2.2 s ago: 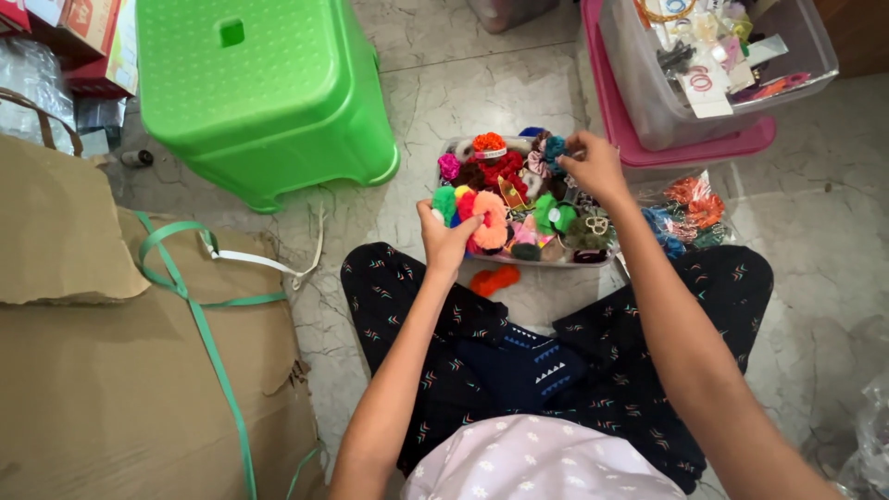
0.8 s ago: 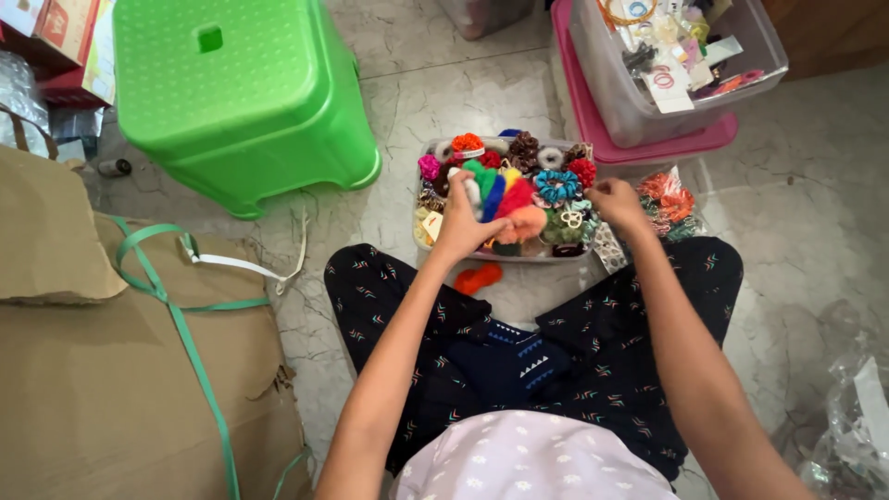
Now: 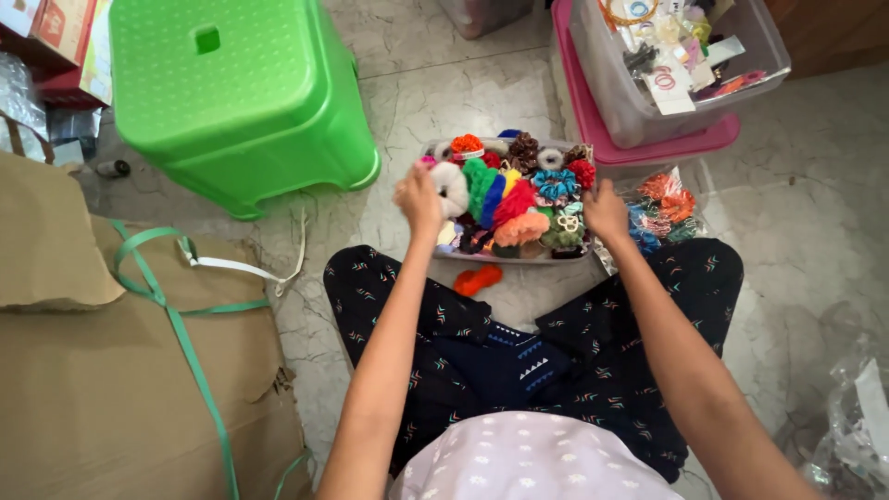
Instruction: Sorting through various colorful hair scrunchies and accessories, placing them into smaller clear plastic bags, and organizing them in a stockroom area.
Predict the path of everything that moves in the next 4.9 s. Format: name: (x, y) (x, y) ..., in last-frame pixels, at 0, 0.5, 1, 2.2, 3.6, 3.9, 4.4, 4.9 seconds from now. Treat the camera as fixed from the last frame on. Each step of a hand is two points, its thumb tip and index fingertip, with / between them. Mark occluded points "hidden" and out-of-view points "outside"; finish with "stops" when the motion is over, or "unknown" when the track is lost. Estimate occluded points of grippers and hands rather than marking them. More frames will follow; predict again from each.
clear plastic tub: (508, 201) (495, 194) (491, 183) (517, 201) (490, 63) (454, 78) (498, 37) (513, 40)
bunch of multicolored fluffy scrunchies: (500, 201) (481, 213) hidden hidden hidden hidden hidden hidden
left hand: (431, 166)/(431, 170) (390, 174)/(401, 184) (381, 204)/(394, 202) (403, 213)/(407, 227) (381, 106)/(353, 107) (341, 114)/(334, 122) (373, 78)/(381, 87) (501, 176)/(477, 136)
right hand: (587, 191)/(600, 187) (589, 179)/(594, 176) (571, 233)/(582, 199) (637, 191)/(609, 189) (606, 47)/outside (567, 41)/outside (629, 17)/outside (617, 25)/(630, 3)

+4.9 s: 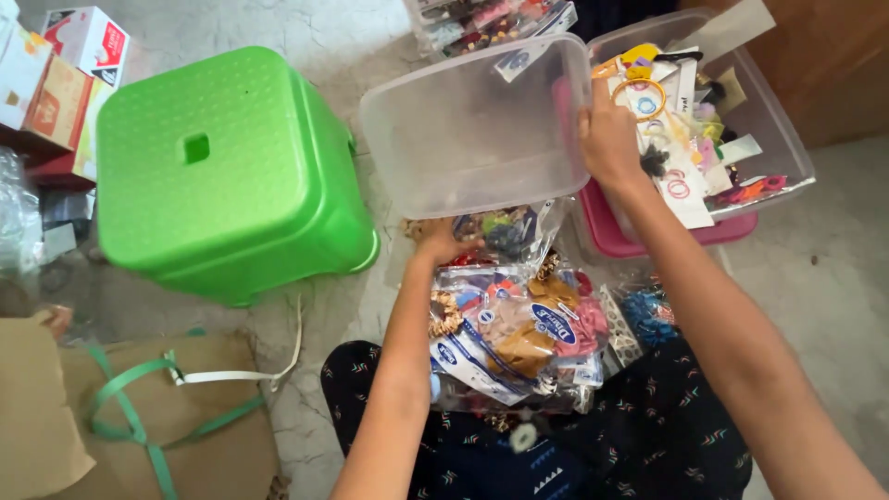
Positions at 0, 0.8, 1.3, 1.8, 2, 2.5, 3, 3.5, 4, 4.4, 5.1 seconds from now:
clear plastic tub: (475, 128) (450, 136) (442, 137) stops
clear bag of beige and blue scrunchies: (500, 232) (485, 223) (480, 227) (480, 282) (464, 315) (504, 374) (488, 383) (484, 391) (484, 373) (477, 372) (476, 374)
lime green scrunchie: (496, 222) (489, 221) (485, 219) (485, 247) (486, 262) (499, 313) (485, 315) (499, 307) (482, 294) (476, 295) (492, 284)
left hand: (483, 243)/(455, 201) (517, 237)/(497, 221) (478, 255)/(464, 233) (464, 289)/(433, 239) (435, 267)/(391, 220) (454, 297)/(451, 279) (436, 300)/(432, 280) (432, 295)/(427, 272) (414, 286)/(410, 270) (414, 282)/(407, 265) (396, 320)/(427, 303)
right hand: (581, 106)/(592, 83) (525, 123)/(538, 118) (522, 229)/(526, 201) (525, 258)/(517, 249) (553, 243)/(541, 247) (578, 281)/(567, 273) (572, 326)/(554, 304) (590, 314)/(583, 274) (603, 276)/(613, 237) (616, 263)/(594, 269) (592, 369)/(548, 363)

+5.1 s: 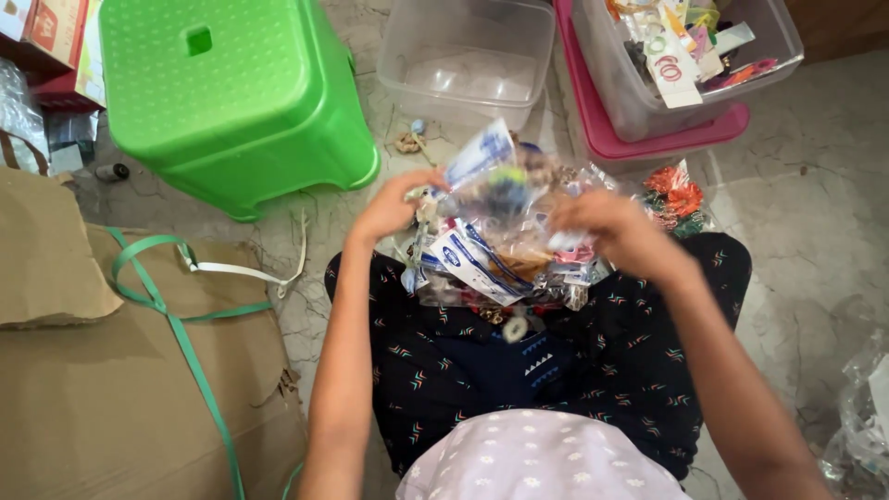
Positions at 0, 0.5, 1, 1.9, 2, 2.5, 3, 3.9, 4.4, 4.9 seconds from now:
clear bag of beige and blue scrunchies: (503, 187) (505, 205) (509, 201) (517, 197) (517, 198) (491, 207) (488, 225) (500, 233) (488, 236) (440, 221)
lime green scrunchie: (508, 176) (512, 190) (516, 182) (524, 188) (526, 189) (508, 202) (489, 217) (544, 263) (545, 328) (645, 193)
left hand: (417, 207)/(448, 189) (525, 286)/(519, 247) (536, 280)/(524, 242) (558, 270)/(544, 251) (553, 264)/(546, 256) (562, 264)/(555, 244) (563, 288)/(555, 277) (487, 254)/(470, 255) (478, 253)/(483, 250) (428, 247)/(434, 239)
right hand: (596, 238)/(558, 226) (563, 303)/(538, 283) (553, 299)/(550, 292) (571, 257)/(579, 261) (576, 255)/(578, 259) (539, 265)/(526, 224) (524, 245)/(499, 218) (542, 267)/(537, 243) (541, 335)/(521, 313) (638, 195)/(642, 184)

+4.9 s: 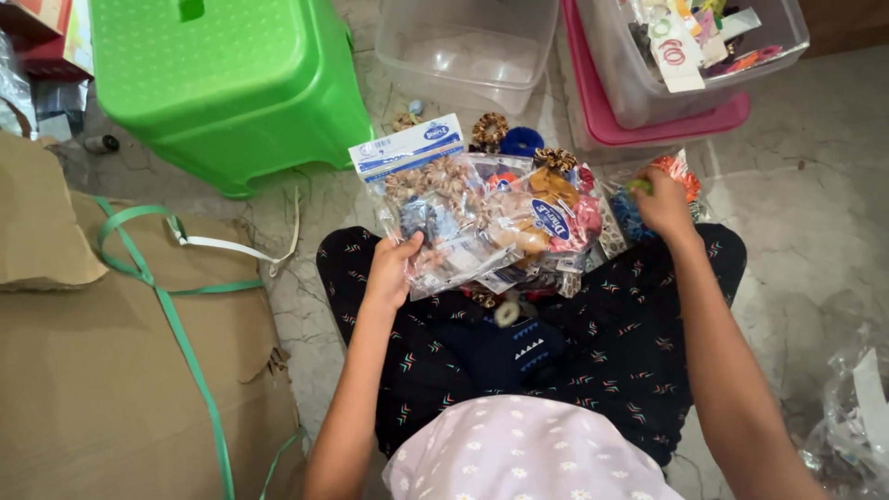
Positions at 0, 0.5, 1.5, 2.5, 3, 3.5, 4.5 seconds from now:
clear bag of beige and blue scrunchies: (431, 208) (406, 203) (392, 197) (380, 209) (379, 211) (386, 209) (420, 213)
lime green scrunchie: (639, 185) (593, 236) stops
clear bag of mustard and pink satin scrunchies: (539, 222) (528, 221) (544, 206) (602, 164) stops
clear bag of bright flower hair ties: hidden hidden (482, 195) (498, 197) (504, 185) (556, 121) (524, 213)
clear bag of blue and purple hair accessories: hidden hidden hidden (540, 200) (546, 190) (587, 207) (538, 275)
left hand: (418, 235)/(424, 227) (393, 234)/(397, 223) (368, 229)/(371, 215) (362, 243)/(367, 230) (361, 245)/(365, 229) (366, 244)/(371, 232) (401, 247)/(405, 227)
right hand: (632, 187)/(636, 176) (558, 173)/(561, 157) (614, 180)/(600, 156) (485, 269)/(480, 208) (520, 233)/(516, 207) (652, 117)/(636, 110) (553, 253)/(550, 194)

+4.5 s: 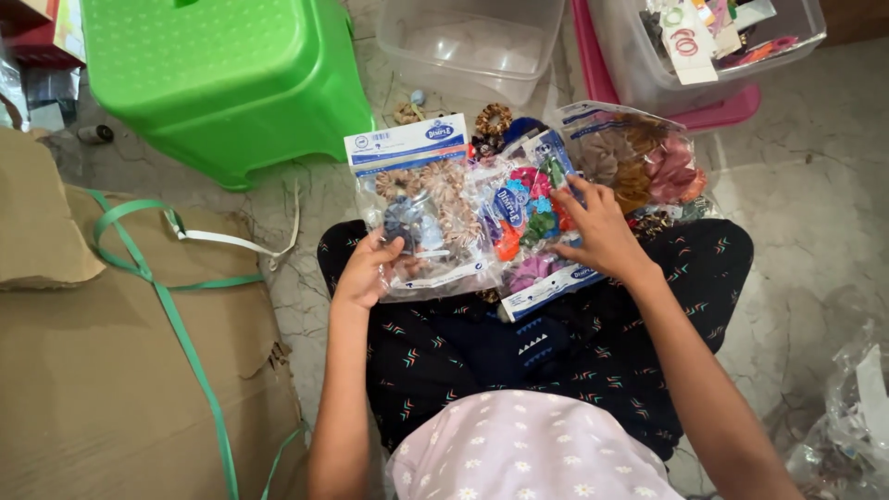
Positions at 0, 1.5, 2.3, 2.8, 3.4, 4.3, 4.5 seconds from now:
clear bag of beige and blue scrunchies: (420, 208) (423, 197) (415, 226) (426, 223) stops
clear bag of bright flower hair ties: (525, 208) (649, 174) (716, 176) (693, 160) (641, 181) (708, 153) (680, 232)
clear bag of blue and purple hair accessories: (539, 272) (571, 258) (605, 250) (583, 234) (573, 225) (505, 211) (479, 193)
left hand: (400, 242)/(404, 222) (394, 233)/(401, 217) (396, 257)/(398, 253) (407, 252)/(386, 229) (556, 211)/(514, 141) (471, 156)/(467, 162) (432, 140)/(435, 140)
right hand: (554, 249)/(553, 190) (712, 153)/(696, 138) (813, 104)/(790, 106) (762, 83)/(742, 75) (681, 117)/(667, 105) (786, 130)/(776, 117) (759, 176)/(744, 171)

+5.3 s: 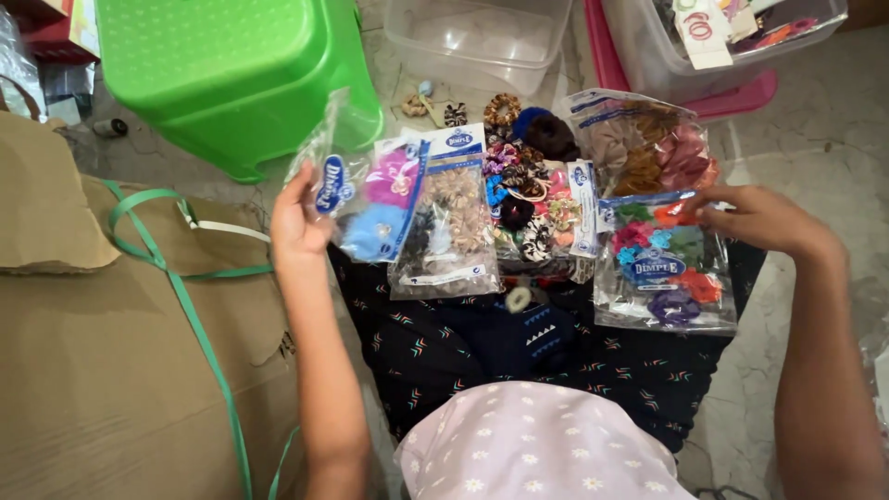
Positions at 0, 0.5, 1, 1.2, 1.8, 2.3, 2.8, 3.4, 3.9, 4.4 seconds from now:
clear bag of beige and blue scrunchies: (444, 215) (444, 215) (444, 215) (444, 215) (444, 215) (444, 191) (415, 155) (428, 93) (433, 105) (417, 129)
clear bag of blue and purple hair accessories: (361, 187) (390, 204) (425, 223) (437, 250) (506, 312) (506, 312) (506, 312) (524, 290) (475, 317) (499, 323)
small fluffy white hair tie: (518, 299) (518, 299) (515, 291) (531, 263) (555, 272) (555, 272) hidden hidden hidden hidden
left hand: (308, 166)/(313, 160) (342, 190)/(350, 192) (374, 187)/(383, 187) (390, 204)/(396, 213) (536, 296)/(520, 276) (432, 223)/(378, 194) (392, 164)/(383, 161) (386, 115)/(383, 124) (387, 125)/(384, 129) (371, 148)/(372, 155)
right hand: (704, 217)/(690, 213) (561, 234)/(553, 226) (526, 300)/(518, 291) (533, 265)/(522, 262) (556, 228)/(560, 199) (537, 218)/(520, 181) (501, 225)/(491, 193) (485, 243)/(491, 237) (472, 283)/(461, 281) (513, 252)/(510, 217)

